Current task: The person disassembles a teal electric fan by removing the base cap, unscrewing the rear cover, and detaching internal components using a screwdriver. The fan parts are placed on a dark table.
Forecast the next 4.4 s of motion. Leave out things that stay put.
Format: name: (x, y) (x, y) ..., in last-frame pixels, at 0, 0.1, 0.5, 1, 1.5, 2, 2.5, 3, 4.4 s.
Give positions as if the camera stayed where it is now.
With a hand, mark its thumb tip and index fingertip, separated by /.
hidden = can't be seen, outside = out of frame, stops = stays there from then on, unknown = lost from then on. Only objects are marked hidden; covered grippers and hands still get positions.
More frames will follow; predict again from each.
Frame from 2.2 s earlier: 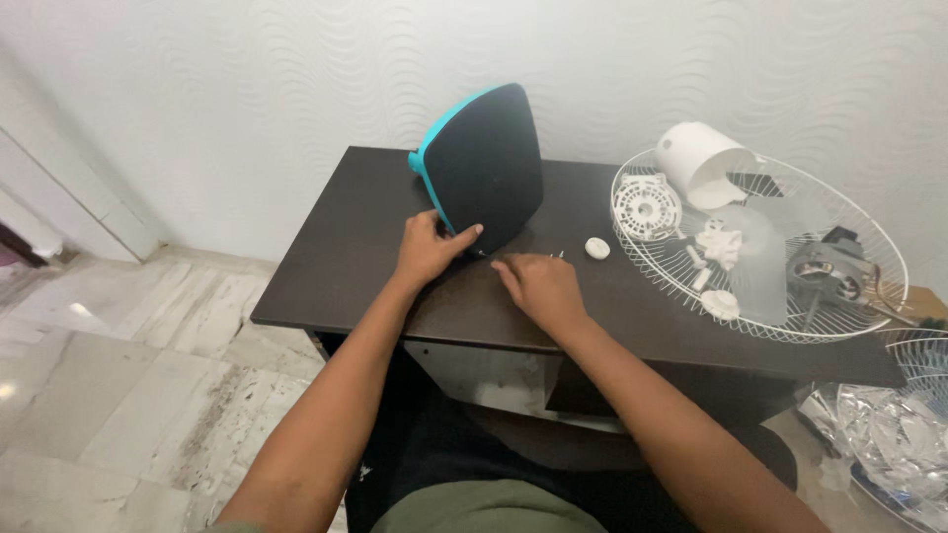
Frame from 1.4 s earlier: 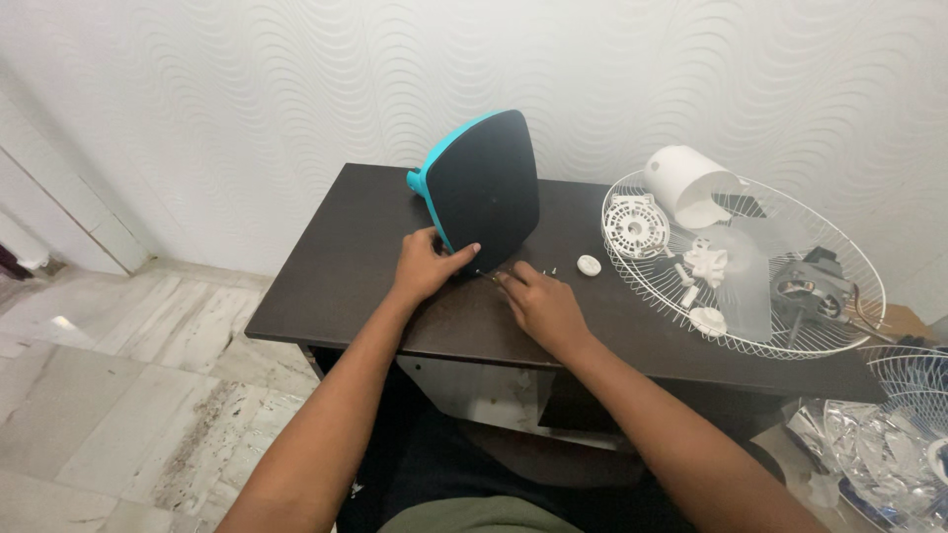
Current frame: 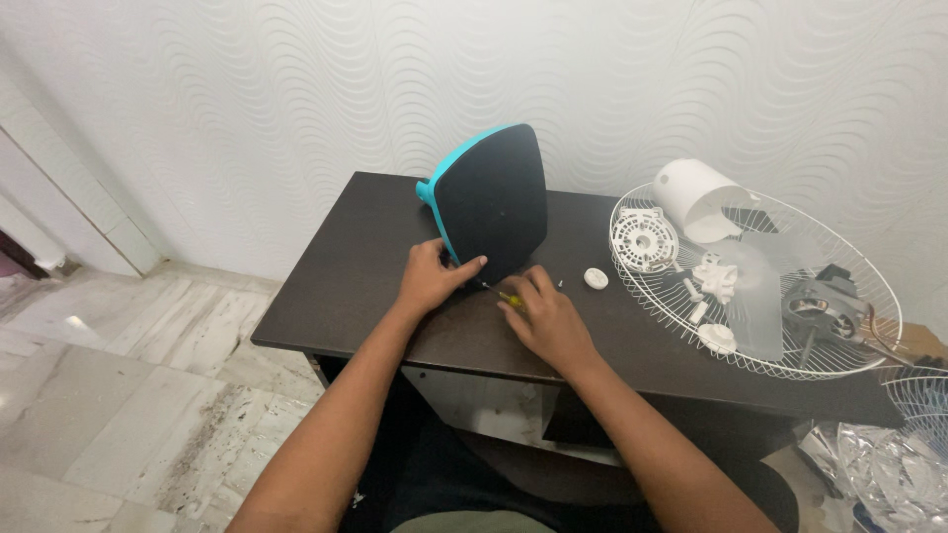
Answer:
black base cover plate: (493, 206) (493, 208) (493, 206) (493, 206) (492, 206) (509, 218) (510, 218) (503, 214) (499, 215)
yellow-handled screwdriver: (508, 298) (507, 299) (507, 298) (505, 297) (510, 289) (506, 320) (505, 326) (567, 287) (584, 289)
small silver screw: (484, 284) (484, 286) (484, 285) (485, 284) (483, 287) hidden hidden hidden (565, 292)
left hand: (482, 261)/(464, 262) (484, 263)/(465, 261) (483, 262)/(464, 261) (483, 261)/(463, 261) (482, 262)/(465, 259) (496, 281)/(480, 274) (497, 283)/(479, 275) (489, 267)/(473, 257) (485, 265)/(471, 259)
right hand: (503, 309)/(511, 290) (503, 303)/(511, 295) (502, 303)/(508, 296) (503, 301)/(511, 299) (507, 295)/(513, 286) (491, 312)/(507, 305) (500, 317)/(505, 307) (551, 282)/(550, 263) (570, 289)/(577, 279)

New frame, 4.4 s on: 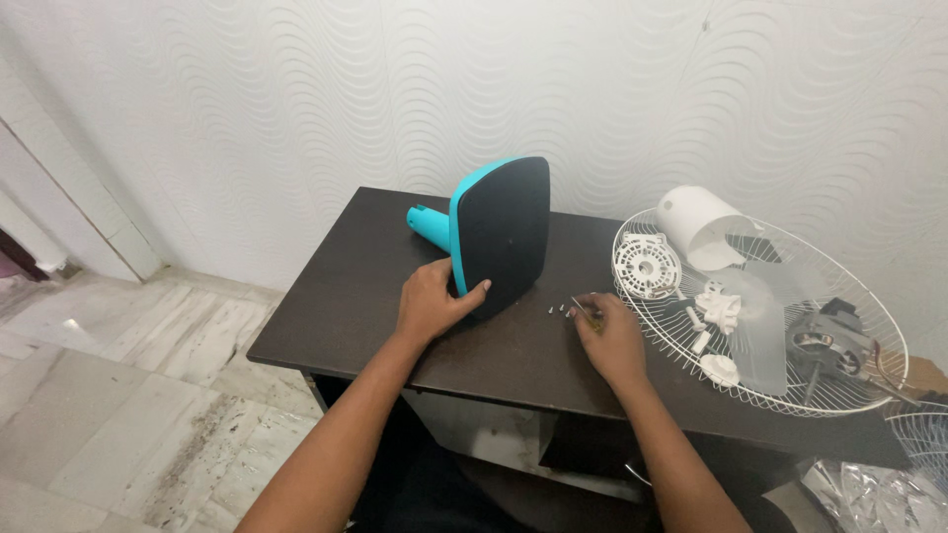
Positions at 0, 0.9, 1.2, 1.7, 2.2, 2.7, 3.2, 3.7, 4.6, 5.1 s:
teal fan base: (458, 230) (460, 237) (460, 236) (459, 236) (459, 236) (447, 244) (463, 238) (401, 227) (424, 237) (423, 236)
black base cover plate: (504, 235) (507, 246) (505, 245) (504, 246) (507, 243) (492, 254) (494, 283) (497, 346) (479, 316) (479, 316)
yellow-handled screwdriver: (587, 311) hidden hidden hidden hidden (503, 216) hidden hidden (563, 307) (559, 299)
left hand: (487, 285)/(473, 277) (485, 281)/(472, 282) (484, 279)/(471, 282) (485, 280)/(469, 287) (476, 268)/(454, 233) (465, 234)/(464, 214) (436, 228)/(435, 212) (401, 223)/(391, 205) (398, 231)/(389, 222) (398, 230)/(389, 223)
right hand: (573, 311)/(580, 301) (752, 384)/(725, 391) (761, 395)/(732, 403) (764, 386)/(733, 397) (760, 291)/(723, 312) (480, 250)/(479, 167) (506, 265)/(519, 232) (504, 398)/(504, 390) (550, 316)/(558, 292) (552, 310)/(559, 302)

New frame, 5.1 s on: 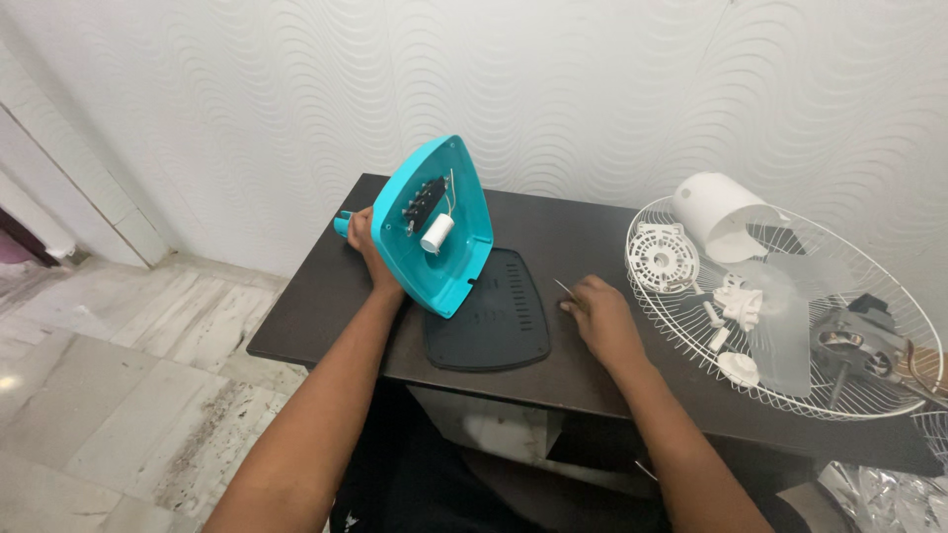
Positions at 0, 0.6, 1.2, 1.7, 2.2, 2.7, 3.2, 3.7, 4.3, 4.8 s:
teal fan base: (431, 227) (431, 224) (430, 222) (432, 221) (431, 222) (406, 217) (418, 224) (442, 217) (533, 216) (520, 207)
black base cover plate: (487, 311) (487, 311) (487, 311) (487, 311) (487, 311) (489, 308) (573, 309) stops
yellow-handled screwdriver: (570, 293) (587, 301) (537, 300) (576, 300) (556, 297) (513, 374) (596, 375) (553, 303) (609, 268) (598, 267)
left hand: (406, 220)/(397, 213) (407, 217)/(396, 211) (406, 215)/(396, 207) (408, 215)/(400, 209) (408, 216)/(400, 208) (415, 230)/(410, 225) (417, 230)/(411, 223) (447, 232)/(448, 224) (412, 206)/(464, 212) (485, 238)/(464, 213)
right hand: (563, 305)/(570, 297) (582, 310)/(581, 300) (519, 311)/(518, 302) (563, 308)/(563, 291) (548, 300)/(552, 293) (495, 376)/(501, 346) (581, 375)/(589, 344) (531, 297)/(530, 290) (579, 264)/(583, 262) (582, 289)/(596, 258)

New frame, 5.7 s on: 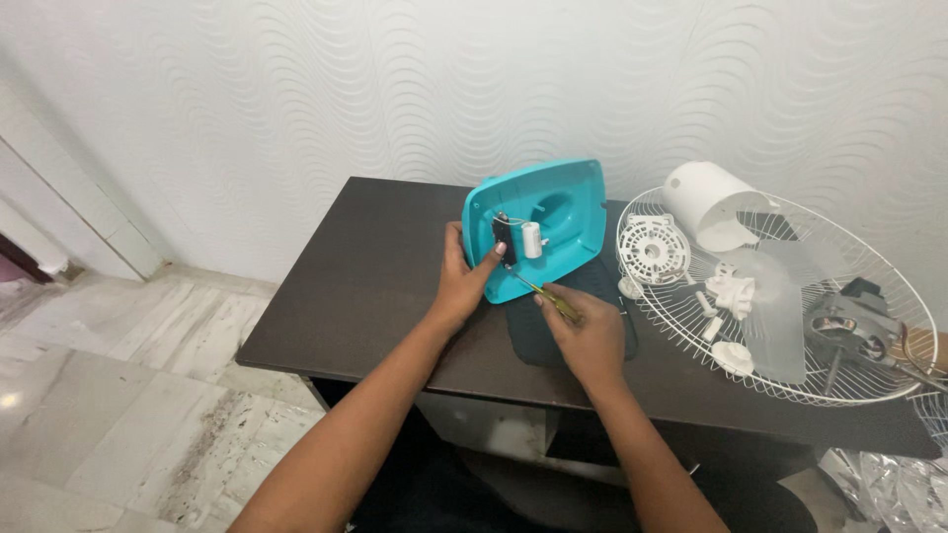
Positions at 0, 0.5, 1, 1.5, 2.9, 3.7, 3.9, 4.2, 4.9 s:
left hand: (502, 244)/(479, 232) (507, 253)/(497, 233) (507, 253)/(503, 250) stops

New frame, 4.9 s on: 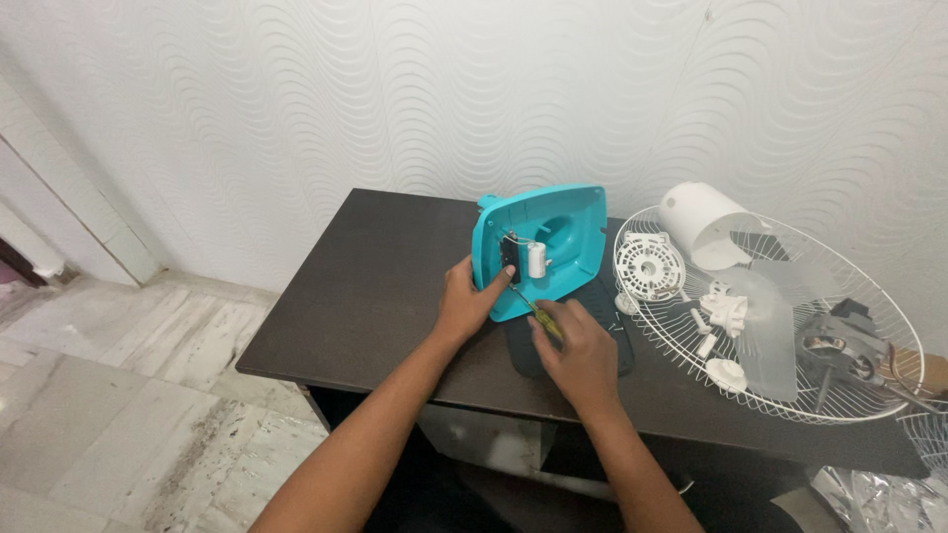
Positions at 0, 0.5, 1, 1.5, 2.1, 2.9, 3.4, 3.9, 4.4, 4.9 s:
yellow-handled screwdriver: (541, 315) (543, 319) (543, 319) (541, 319) (540, 317) (542, 318) (562, 297) (532, 323) stops
right hand: (533, 325)/(542, 307) (532, 316)/(541, 308) (534, 317)/(541, 307) (533, 324)/(535, 308) (538, 326)/(536, 304) (534, 322)/(536, 305) (561, 309)/(564, 284) (518, 335)/(525, 305) (528, 331)/(534, 315) (534, 330)/(539, 320)

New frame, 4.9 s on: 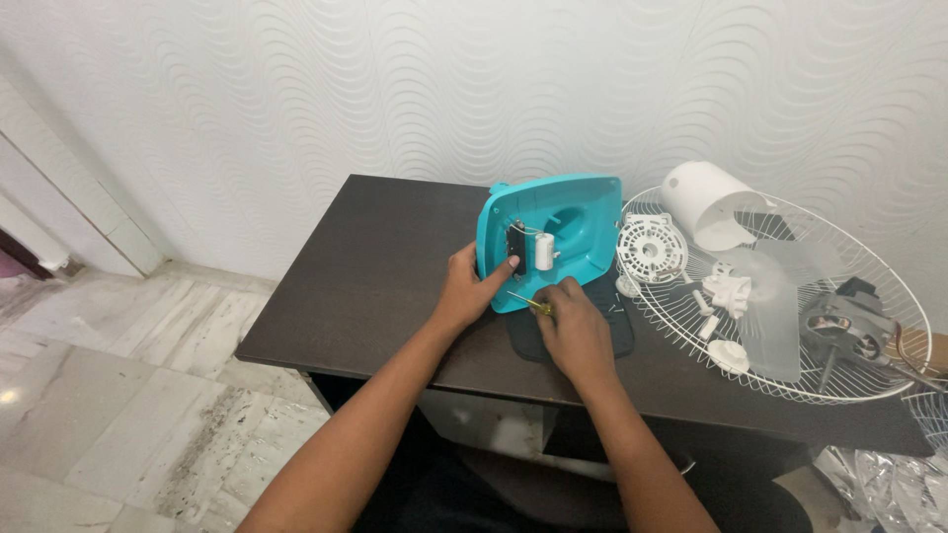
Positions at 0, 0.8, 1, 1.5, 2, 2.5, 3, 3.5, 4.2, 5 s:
teal fan base: (548, 240) (530, 226) (532, 229) (525, 228) (530, 232) (490, 176) (486, 194) (510, 215) (516, 215) (521, 218)
yellow-handled screwdriver: (539, 306) (552, 300) (552, 299) (572, 291) (563, 294) (564, 298) (562, 287) (548, 289) stops
left hand: (516, 259)/(509, 258) (503, 247)/(496, 242) (505, 248)/(497, 242) (487, 236)/(479, 234) (519, 191)/(511, 144) (430, 175)/(434, 172) (457, 225)/(462, 220) (502, 251)/(479, 225) (503, 253)/(481, 228) (503, 251)/(486, 230)
right hand: (534, 312)/(540, 302) (546, 304)/(548, 299) (546, 307)/(549, 301) (560, 290)/(560, 281) (547, 294)/(557, 285) (548, 290)/(557, 285) (567, 290)/(563, 279) (545, 292)/(543, 278) stops

